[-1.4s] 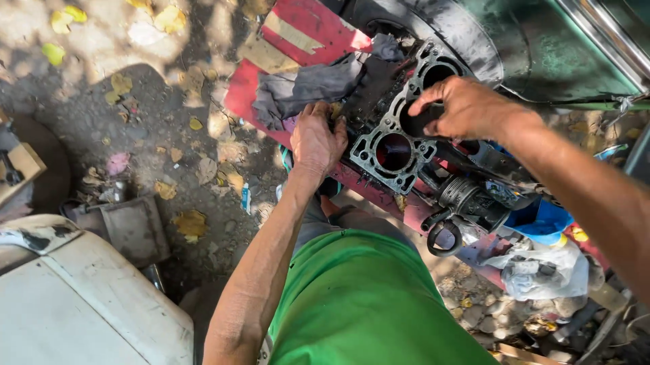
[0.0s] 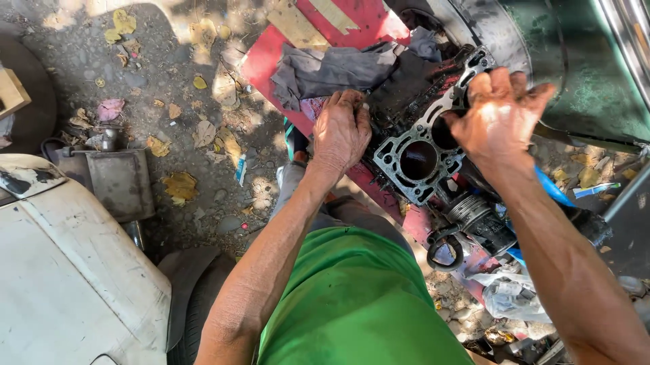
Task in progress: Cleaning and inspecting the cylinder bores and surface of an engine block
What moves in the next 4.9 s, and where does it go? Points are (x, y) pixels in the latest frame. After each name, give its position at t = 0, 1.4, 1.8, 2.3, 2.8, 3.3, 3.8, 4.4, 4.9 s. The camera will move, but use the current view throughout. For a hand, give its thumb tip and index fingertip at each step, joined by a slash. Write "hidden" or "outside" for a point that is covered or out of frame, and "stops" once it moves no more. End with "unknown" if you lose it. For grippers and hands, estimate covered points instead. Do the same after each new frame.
dark sandpaper sheet: (447, 132) (445, 121) hidden hidden hidden hidden (442, 118) (447, 120) (505, 94)
left hand: (360, 109)/(361, 98) (360, 107)/(362, 93) (359, 106)/(361, 93) (356, 101)/(358, 88) (360, 97)/(361, 84) (358, 99)/(358, 85) (360, 103)/(360, 90) (361, 107)/(365, 91) (363, 113)/(361, 96)
right hand: (449, 109)/(481, 99) (469, 111)/(490, 31) (452, 97)/(441, 38) (455, 96)/(454, 19) (455, 83)/(445, 24) (458, 86)/(450, 13) (470, 113)/(490, 26) (471, 118)/(512, 48) (538, 107)/(532, 87)

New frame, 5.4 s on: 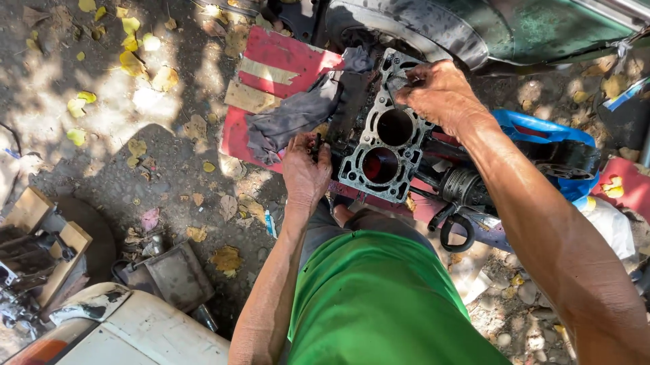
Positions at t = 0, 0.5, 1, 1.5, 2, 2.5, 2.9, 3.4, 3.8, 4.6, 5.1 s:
dark sandpaper sheet: (408, 83) (414, 78) (393, 72) (401, 53) (394, 80) (401, 87) (399, 76) (412, 68) (415, 63) (403, 83) (429, 77)
right hand: (401, 101)/(409, 86) (416, 85)/(410, 97) (394, 40)/(379, 61) (449, 1)/(392, 59) (400, 30)/(392, 59) (396, 67)/(388, 85) (418, 23)/(394, 61) (466, 20)/(412, 36) (483, 29)/(408, 60) (443, 31)/(393, 72) (428, 76)/(426, 93)

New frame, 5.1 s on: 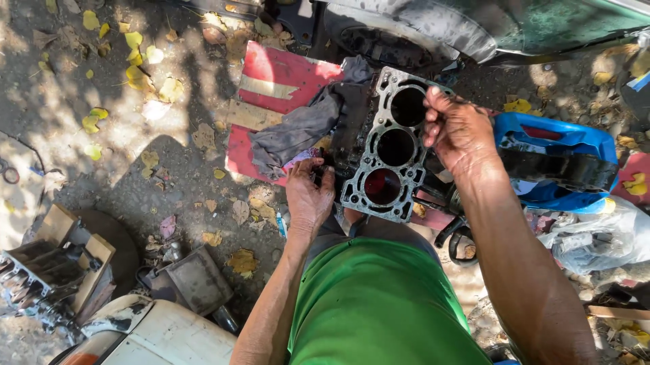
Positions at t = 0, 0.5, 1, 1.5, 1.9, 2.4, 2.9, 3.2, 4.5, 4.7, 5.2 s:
dark sandpaper sheet: (433, 88) (464, 81) (467, 100) hidden hidden hidden hidden hidden (454, 106) (488, 122) (522, 171)
left hand: (331, 171)/(324, 163) (332, 174)/(325, 165) (333, 176)/(327, 166) (332, 175)/(328, 162) (332, 171)/(328, 158) (331, 170)/(327, 159) (331, 172)/(327, 161) (334, 174)/(328, 163) (400, 130)/(427, 108) (398, 119)/(418, 97) (386, 120)/(384, 118)
right hand: (432, 86)/(431, 103) (469, 61)/(475, 61) (453, 91)/(450, 88) (445, 53)/(440, 46) (401, 85)/(392, 83) (374, 70)/(373, 91) (389, 100)/(378, 99) (394, 98)/(376, 93) (445, 96)/(442, 104) (477, 125)/(484, 132) (546, 178)/(545, 186)

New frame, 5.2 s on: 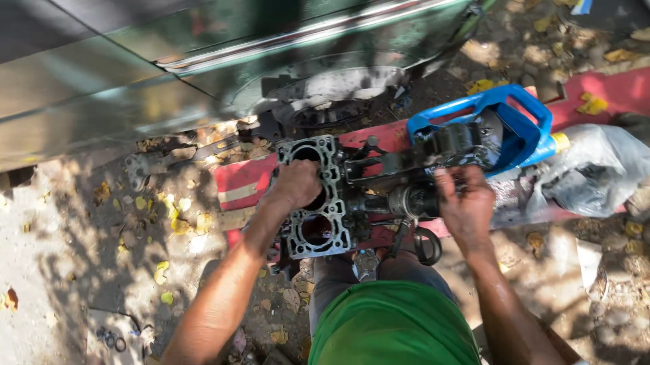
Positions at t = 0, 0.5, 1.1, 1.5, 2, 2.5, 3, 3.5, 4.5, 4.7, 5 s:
dark sandpaper sheet: (416, 175) (404, 181) (394, 176) (393, 178) (394, 182) (393, 182) (394, 177) (351, 173) (266, 165) (257, 167) (251, 166)
left hand: (313, 182)/(313, 181) (311, 178)/(302, 182) (326, 159)/(316, 164) (311, 168)/(306, 165) (306, 171)/(303, 171) (313, 190)/(303, 193) (306, 182)/(301, 187) (292, 172)/(298, 152) (255, 225)/(249, 213) stops
right hand: (439, 171)/(447, 177) (406, 187)/(421, 183) (410, 180)/(421, 184) (405, 190)/(420, 186) (407, 189)/(418, 187) (408, 189)/(416, 189) (407, 187)/(417, 187) (311, 166)/(285, 145) (259, 168)/(258, 161) (228, 150)/(248, 151) (218, 147)/(247, 142)

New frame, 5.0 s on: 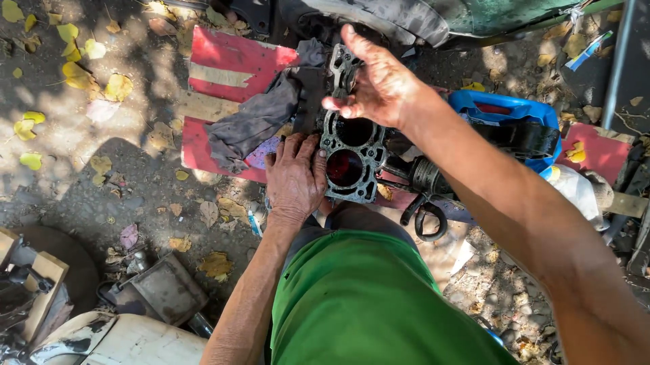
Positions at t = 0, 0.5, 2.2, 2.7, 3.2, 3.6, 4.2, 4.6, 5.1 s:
dark sandpaper sheet: (349, 77) (356, 75) (476, 165) (514, 176) (521, 164) (516, 159) (498, 173) (387, 90) (430, 120)
left hand: (321, 154)/(315, 138) (323, 153)/(317, 140) (420, 202)/(428, 193) (477, 208)/(495, 179) (480, 199)/(481, 176) (486, 203)/(487, 174) (386, 167)/(391, 141) (321, 157)/(314, 134) (295, 160)/(292, 146)
right hand: (347, 33)/(341, 42) (338, 91)/(347, 93) (490, 181)/(494, 169) (518, 186)/(503, 194) (521, 171)/(505, 166) (517, 167)/(509, 161) (495, 189)/(501, 181) (388, 109)/(392, 106) (446, 138)/(438, 129)

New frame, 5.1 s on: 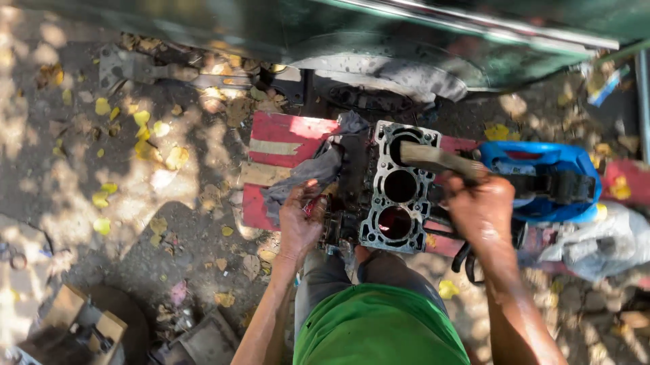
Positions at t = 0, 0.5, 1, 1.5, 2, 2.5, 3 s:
dark sandpaper sheet: (439, 160) (596, 281) (565, 253) (520, 231) stops
left hand: (322, 203)/(319, 192) (308, 175)/(303, 162) (319, 181)/(311, 171) (293, 238)/(285, 227) (277, 252)/(265, 243) (307, 246)/(299, 228) (301, 252)/(290, 241)
right hand: (456, 174)/(448, 167) (590, 287)/(592, 286) (576, 256)/(580, 254) (500, 192)/(506, 179) (528, 192)/(522, 175) (551, 177)/(552, 180) (578, 175)/(579, 172)

